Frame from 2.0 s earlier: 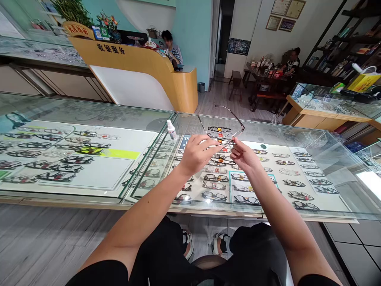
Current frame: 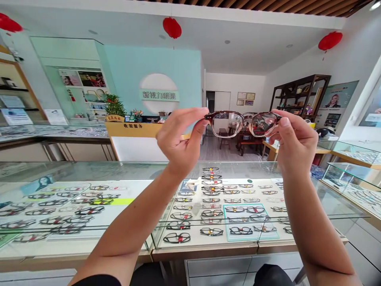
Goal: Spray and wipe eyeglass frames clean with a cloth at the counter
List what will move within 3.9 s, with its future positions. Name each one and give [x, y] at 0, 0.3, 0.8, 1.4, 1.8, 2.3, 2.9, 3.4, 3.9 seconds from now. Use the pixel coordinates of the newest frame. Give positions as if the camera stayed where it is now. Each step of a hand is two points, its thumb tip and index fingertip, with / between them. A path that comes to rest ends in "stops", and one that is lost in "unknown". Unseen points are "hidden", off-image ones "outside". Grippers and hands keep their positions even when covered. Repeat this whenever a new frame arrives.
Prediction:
brown gradient eyeglasses: [244, 124] [247, 124] [237, 123] [220, 149] [214, 165] [212, 169] stops
left hand: [205, 121]/[210, 114] [207, 122]/[210, 115] [207, 121]/[206, 113] [203, 151]/[203, 144] [201, 164]/[202, 162] [200, 165]/[202, 165] [201, 165]/[204, 165] [201, 166]/[204, 166] [203, 167]/[206, 167]
right hand: [282, 119]/[274, 113] [279, 117]/[273, 111] [271, 122]/[261, 115] [238, 150]/[234, 143] [225, 162]/[224, 161] [222, 167]/[221, 166] stops

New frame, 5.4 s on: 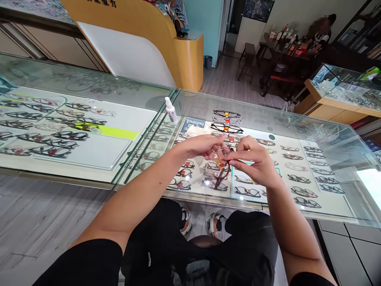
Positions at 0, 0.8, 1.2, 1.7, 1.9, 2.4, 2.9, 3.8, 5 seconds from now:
brown gradient eyeglasses: [223, 168] [220, 108] [210, 113] [213, 112] [213, 113] [211, 113] [224, 107] [226, 114] [226, 114]
left hand: [231, 137]/[225, 151] [214, 118]/[215, 119] [203, 106]/[202, 105] [200, 101]/[202, 109] stops
right hand: [229, 162]/[223, 159] [223, 105]/[224, 107] [210, 112]/[213, 114] [215, 119]/[217, 121] [215, 118]/[217, 122] [215, 118]/[216, 121] [231, 105]/[229, 106] [218, 162]/[210, 156] [197, 172]/[200, 160]

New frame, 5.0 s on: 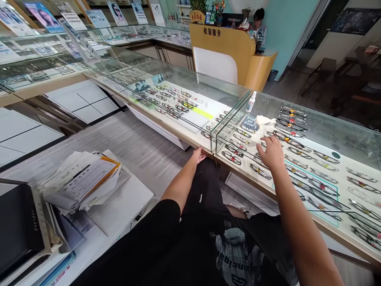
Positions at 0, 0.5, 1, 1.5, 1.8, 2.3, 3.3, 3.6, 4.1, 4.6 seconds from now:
dark round eyeglasses with orange tag: [287, 140] [287, 140] [287, 140] [287, 140] [287, 140] [287, 140] [287, 140] [287, 140] [285, 138] [275, 146]
wood-fronted drawer with pink papers: hidden hidden [181, 146] [182, 146] [180, 149] [176, 153] [185, 153] stops
right hand: [259, 144]/[261, 139] [260, 144]/[259, 141] [259, 146]/[259, 142] [253, 151]/[257, 140] [250, 155]/[256, 140] [250, 155]/[257, 140] [291, 135]/[288, 134] [320, 135]/[317, 138] [321, 137]/[317, 138] [321, 140]/[317, 140]

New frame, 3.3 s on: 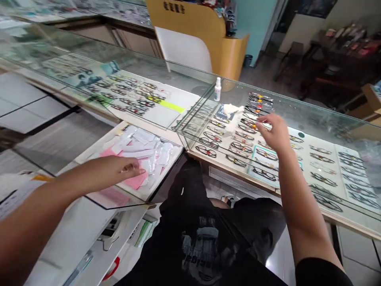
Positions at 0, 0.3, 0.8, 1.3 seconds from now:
dark round eyeglasses with orange tag: [252, 126] [252, 126] [255, 127] [244, 137]
right hand: [256, 124]/[255, 123] [285, 121]/[283, 123] [287, 122]/[283, 124] [287, 125]/[284, 125]

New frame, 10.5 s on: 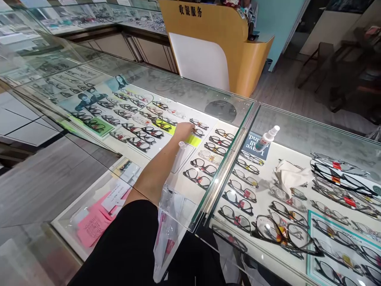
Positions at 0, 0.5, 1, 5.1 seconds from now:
left hand: [192, 130]/[194, 131] [190, 132]/[190, 129] [174, 199]/[168, 199] [183, 150]/[183, 147]

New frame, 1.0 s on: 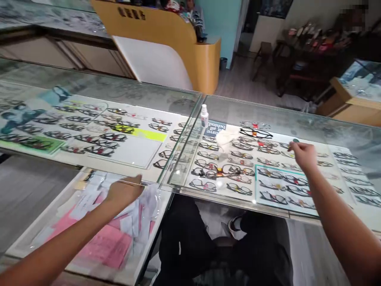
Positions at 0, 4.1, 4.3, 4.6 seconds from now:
left hand: [146, 188]/[141, 190] [149, 147]/[148, 145] [141, 178]/[140, 176] [157, 211]/[146, 212]
right hand: [291, 143]/[288, 151] [297, 141]/[293, 146] [296, 140]/[292, 145] [294, 141]/[290, 145]

